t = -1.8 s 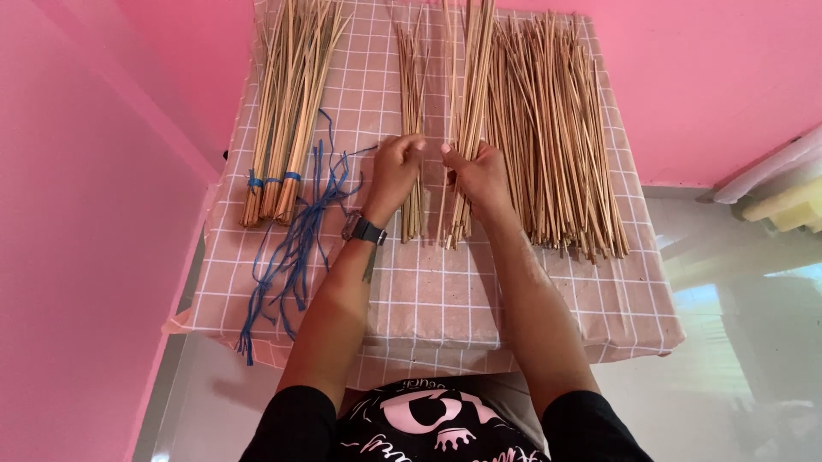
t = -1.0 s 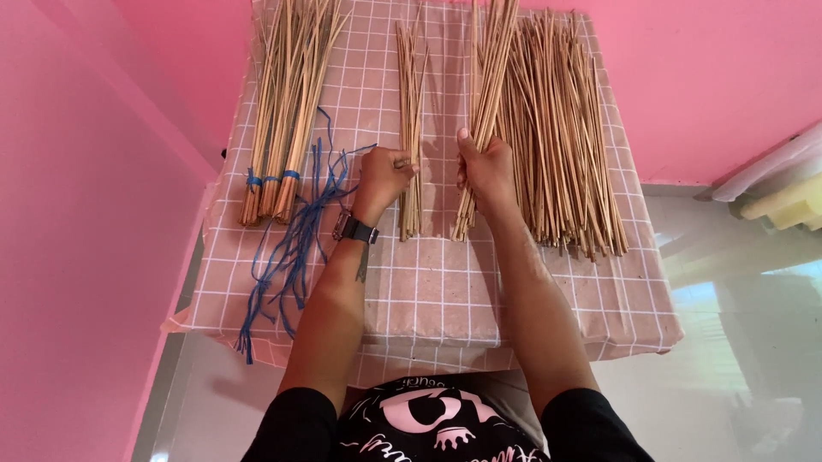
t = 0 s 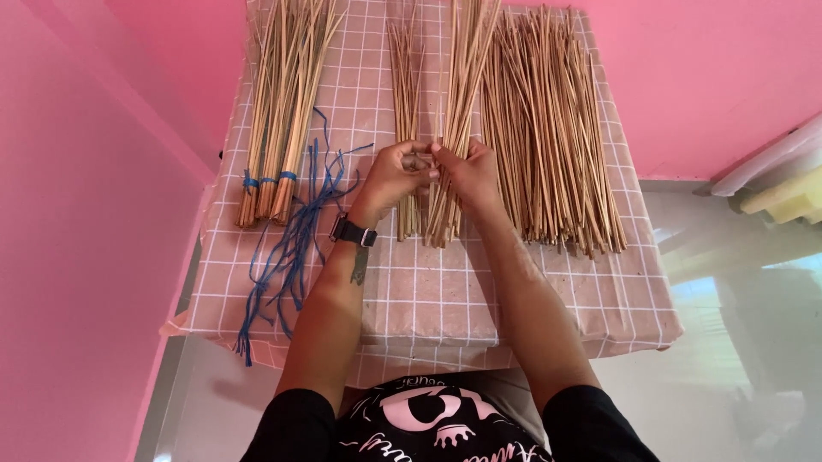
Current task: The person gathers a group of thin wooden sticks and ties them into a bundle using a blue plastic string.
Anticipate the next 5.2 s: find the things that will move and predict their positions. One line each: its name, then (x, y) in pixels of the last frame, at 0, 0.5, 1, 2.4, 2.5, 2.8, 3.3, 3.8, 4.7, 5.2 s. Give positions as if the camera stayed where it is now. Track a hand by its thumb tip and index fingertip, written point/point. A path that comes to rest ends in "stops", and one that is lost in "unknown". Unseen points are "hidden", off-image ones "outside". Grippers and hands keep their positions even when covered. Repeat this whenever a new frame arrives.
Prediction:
thin wooden stick: (442, 126) (392, 118) (395, 130) hidden hidden hidden hidden hidden hidden hidden
left hand: (437, 171)/(435, 150) (391, 156)/(390, 147) (395, 164)/(390, 166) (407, 157)/(404, 149) (407, 162)/(403, 153) (412, 167)/(405, 156) (412, 155)/(410, 151) (436, 170)/(433, 152) (403, 170)/(397, 158) (399, 165)/(401, 153)
right hand: (435, 146)/(440, 146) (441, 143)/(449, 154) (449, 135)/(454, 149) (444, 144)/(447, 150) (446, 144)/(448, 149) (447, 140)/(451, 148) (441, 148)/(445, 152) (443, 142)/(446, 145) (449, 149)/(456, 142) (441, 143)/(454, 140)

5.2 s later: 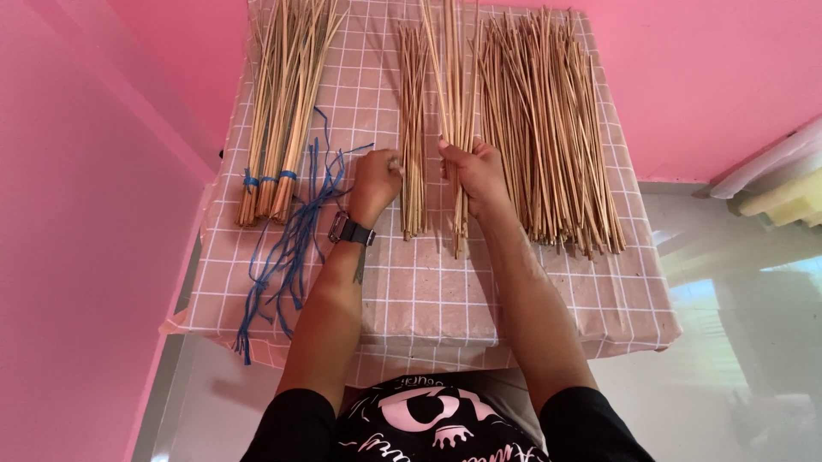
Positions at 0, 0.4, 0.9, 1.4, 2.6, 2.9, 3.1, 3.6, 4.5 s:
handful of thin wooden sticks: (459, 122) (458, 123) (462, 123) (467, 123) (465, 124) (467, 124) (477, 124) (474, 125) (470, 124)
thin wooden stick: hidden (445, 126) (432, 127) (418, 130) hidden hidden hidden hidden hidden
thin wooden stick: hidden hidden hidden hidden (451, 128) (433, 127) (424, 130) (423, 131) hidden
left hand: (399, 165)/(402, 153) (442, 175)/(436, 177) (434, 165)/(432, 156) (416, 159)/(409, 152) (446, 172)/(439, 159) (436, 166)/(432, 151) (426, 162)/(421, 149) (424, 154)/(419, 145) (451, 168)/(444, 159)
right hand: (441, 144)/(454, 141) (443, 144)/(445, 145) (443, 139)/(444, 143) (448, 139)/(450, 145) (445, 142)/(451, 145) (443, 141)/(447, 142) (456, 135)/(457, 139) (451, 135)/(453, 141) (447, 140)/(459, 143)

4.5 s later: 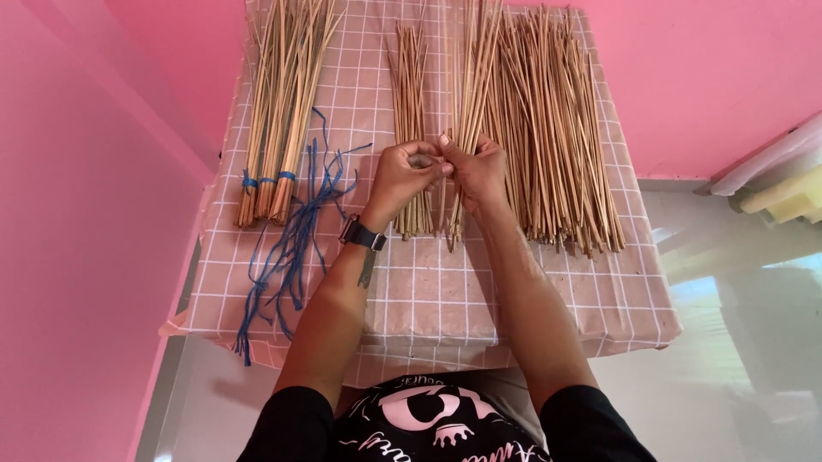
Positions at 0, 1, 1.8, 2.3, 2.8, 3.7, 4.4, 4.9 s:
thin pale wooden stick: hidden (450, 109) (443, 108) (416, 108) (401, 108) (394, 126) (398, 129) hidden
left hand: (449, 166)/(442, 158) (420, 168)/(412, 160) (426, 159)/(424, 155) (444, 164)/(440, 157) (429, 152)/(431, 146) (393, 166)/(395, 169) (426, 177)/(393, 157) (421, 173)/(398, 162)
right hand: (445, 138)/(456, 141) (452, 138)/(451, 140) (448, 138)/(449, 142) (440, 145)/(449, 141) (439, 144)/(443, 143) (447, 141)/(441, 144) stops

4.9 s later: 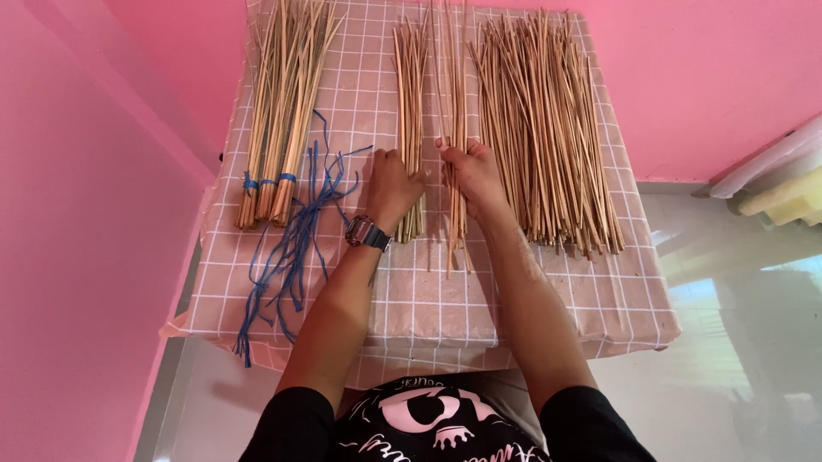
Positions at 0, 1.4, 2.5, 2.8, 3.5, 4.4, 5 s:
thin wooden stick: hidden hidden (441, 122) (426, 125) (415, 128) hidden hidden
left hand: (423, 174)/(399, 163) (415, 158)/(412, 155) (445, 169)/(444, 169) (433, 161)/(434, 160) (416, 154)/(413, 152) (434, 150)/(436, 156) (453, 170)/(446, 148)
right hand: (443, 148)/(439, 148) (457, 132)/(447, 137) (440, 139)/(436, 143) (443, 138)/(439, 138) (439, 141)/(437, 145) (437, 143)/(439, 141) (450, 134)/(448, 139)

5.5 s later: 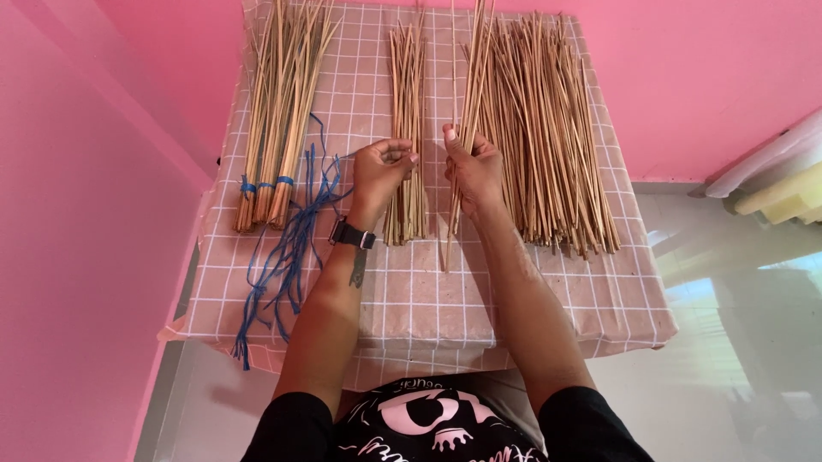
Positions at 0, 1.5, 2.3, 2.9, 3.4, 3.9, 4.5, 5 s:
handful of thin wooden sticks: (467, 122) (468, 123) (468, 124) (467, 121) (464, 124) (451, 123) stops
thin wooden stick: (453, 115) (451, 115) (421, 128) (410, 131) hidden hidden hidden hidden
thin wooden stick: hidden hidden hidden hidden hidden hidden (439, 126) (414, 130)
left hand: (416, 154)/(412, 142) (455, 182)/(453, 181) (420, 157)/(419, 144) (407, 159)/(399, 144) (407, 156)/(401, 148) (429, 158)/(430, 156) (436, 166)/(433, 166) (413, 156)/(411, 156)
right hand: (447, 132)/(443, 132) (453, 129)/(445, 129) (453, 131)/(443, 131) (466, 123)/(444, 130) (454, 136)/(449, 129) (439, 141)/(435, 142) (433, 144)/(430, 140) (442, 142)/(435, 139)

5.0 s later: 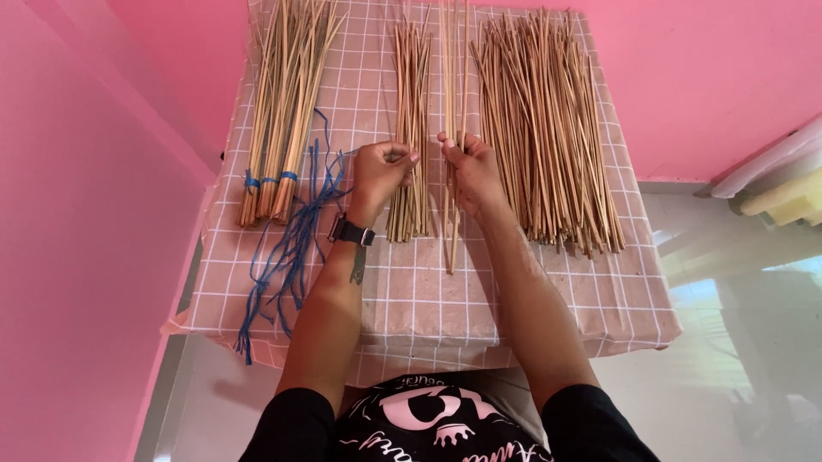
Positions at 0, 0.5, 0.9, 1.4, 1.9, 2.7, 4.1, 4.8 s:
thin wooden stick: hidden hidden (445, 127) (440, 127) (425, 129) (419, 132) hidden hidden
left hand: (417, 154)/(415, 154) (417, 168)/(406, 169) (429, 162)/(426, 167) (438, 168)/(437, 168) (425, 159)/(426, 160) (410, 169)/(405, 174) (421, 161)/(421, 162) (415, 171)/(409, 174)

